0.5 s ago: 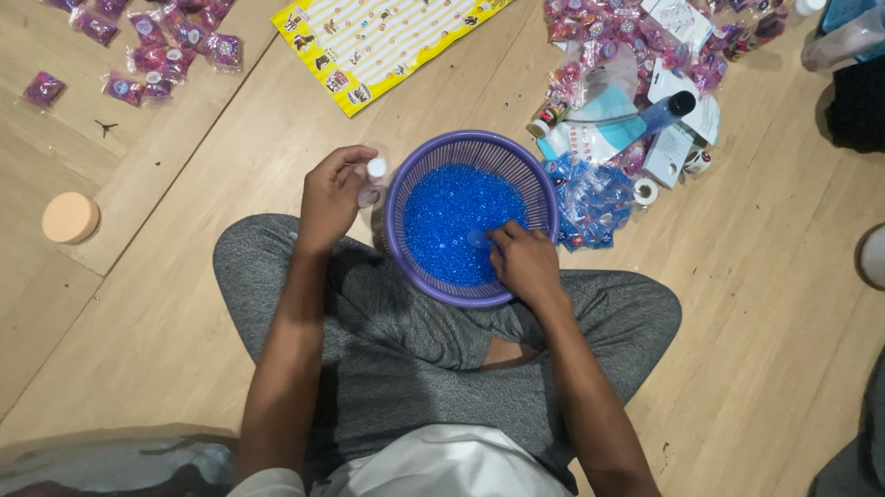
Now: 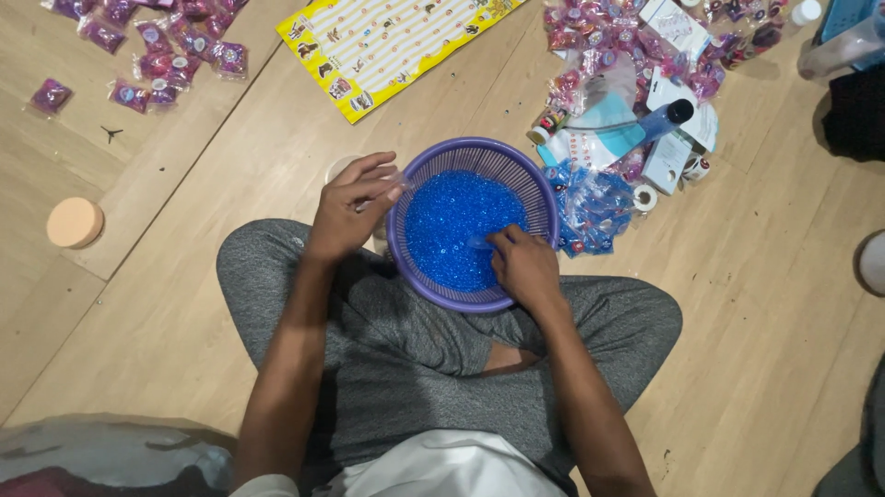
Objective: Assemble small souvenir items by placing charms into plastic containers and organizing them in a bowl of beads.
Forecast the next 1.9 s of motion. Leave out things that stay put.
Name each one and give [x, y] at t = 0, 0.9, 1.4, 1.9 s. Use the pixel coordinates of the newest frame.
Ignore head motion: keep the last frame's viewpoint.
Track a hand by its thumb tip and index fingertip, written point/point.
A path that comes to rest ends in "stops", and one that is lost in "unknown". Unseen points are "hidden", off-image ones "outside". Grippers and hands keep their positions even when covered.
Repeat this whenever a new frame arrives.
small clear plastic pouch with white label: [391, 185] [453, 235] [454, 240] [469, 241]
small translucent plastic scoop: [478, 244] [483, 243] [483, 227] hidden
left hand: [401, 193]/[404, 181] [457, 234]/[469, 224] [462, 239]/[464, 233] [461, 246]/[456, 241]
right hand: [496, 256]/[487, 241] [497, 254]/[491, 246] [510, 243]/[494, 223] [496, 249]/[479, 236]

